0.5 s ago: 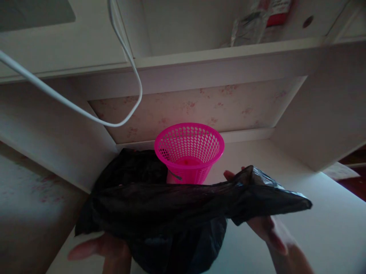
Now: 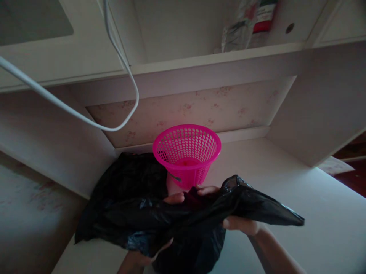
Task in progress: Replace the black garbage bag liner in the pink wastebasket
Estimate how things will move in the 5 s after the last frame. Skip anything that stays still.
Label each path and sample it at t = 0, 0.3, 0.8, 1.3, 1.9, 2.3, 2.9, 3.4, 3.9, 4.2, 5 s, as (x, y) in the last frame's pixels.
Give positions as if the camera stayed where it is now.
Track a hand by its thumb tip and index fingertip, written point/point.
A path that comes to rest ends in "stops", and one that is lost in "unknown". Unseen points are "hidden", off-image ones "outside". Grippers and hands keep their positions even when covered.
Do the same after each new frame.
black garbage bag: (189, 227) (192, 233) (199, 230) (199, 234) (202, 238) (193, 231) (186, 247) (189, 239) (193, 237) (190, 234) (187, 244)
right hand: (222, 226)/(203, 194) (221, 238)/(204, 237) (229, 208)/(211, 204) (209, 227)/(205, 212) (222, 243)/(204, 220) (189, 246)/(178, 207) (194, 273)/(174, 209) (191, 217)/(187, 222) (222, 184)/(222, 180) (197, 236)/(200, 207) (194, 220)/(187, 208)

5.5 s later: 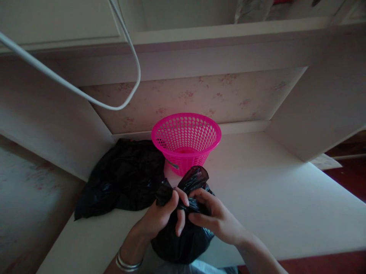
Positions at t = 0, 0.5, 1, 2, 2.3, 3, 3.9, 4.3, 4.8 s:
black garbage bag: (183, 228) (190, 224) (185, 219) (189, 220) (189, 222) (194, 218) (188, 225) (189, 225) (223, 210)
left hand: (176, 189)/(185, 204) (196, 223)/(185, 217) (182, 189)/(182, 188) (194, 229)/(208, 216) (196, 226)/(209, 217) (184, 220)/(202, 212) (199, 195)/(202, 192) (206, 195)/(213, 193) (186, 213)/(187, 196)
right hand: (189, 212)/(185, 201) (191, 180)/(189, 185) (187, 211)/(179, 215) (205, 212)/(186, 198) (202, 216)/(193, 196) (201, 189)/(196, 195) (200, 193)/(202, 183) (191, 211)/(192, 197) (234, 194)/(228, 189)

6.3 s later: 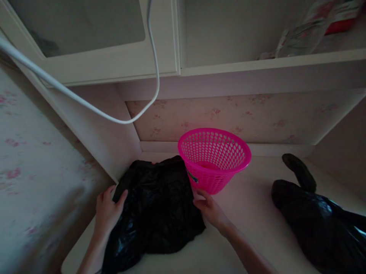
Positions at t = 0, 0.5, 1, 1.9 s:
black garbage bag: (153, 209) (153, 222) (148, 230) (154, 239)
left hand: (126, 191)/(118, 186) (118, 207)/(119, 203) (117, 209)/(119, 201) (121, 217)/(121, 200)
right hand: (194, 202)/(192, 192) (201, 223)/(196, 212) (189, 223)/(179, 195) (197, 210)/(194, 203)

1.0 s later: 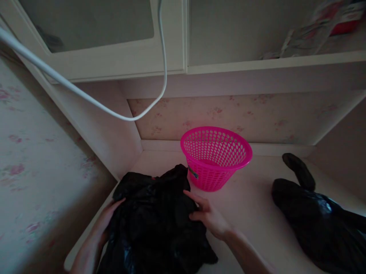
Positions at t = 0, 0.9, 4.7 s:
black garbage bag: (154, 225) (160, 233) (248, 109)
left hand: (120, 205)/(122, 197) (126, 213)/(124, 196) (227, 100)/(230, 99)
right hand: (192, 219)/(182, 192) (199, 207)/(196, 200) (247, 145)/(243, 120)

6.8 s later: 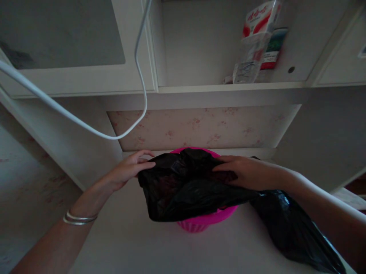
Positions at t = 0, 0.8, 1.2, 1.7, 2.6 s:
black garbage bag: (189, 186) (197, 195) (194, 191) (193, 188) (197, 183)
left hand: (156, 162)/(154, 158) (158, 214)/(157, 164) (155, 207)/(159, 173) (164, 159)/(162, 163) unknown
right hand: (222, 179)/(209, 176) (248, 193)/(253, 197) (243, 187)/(241, 174) (224, 156)/(221, 154) (210, 156)/(212, 158)

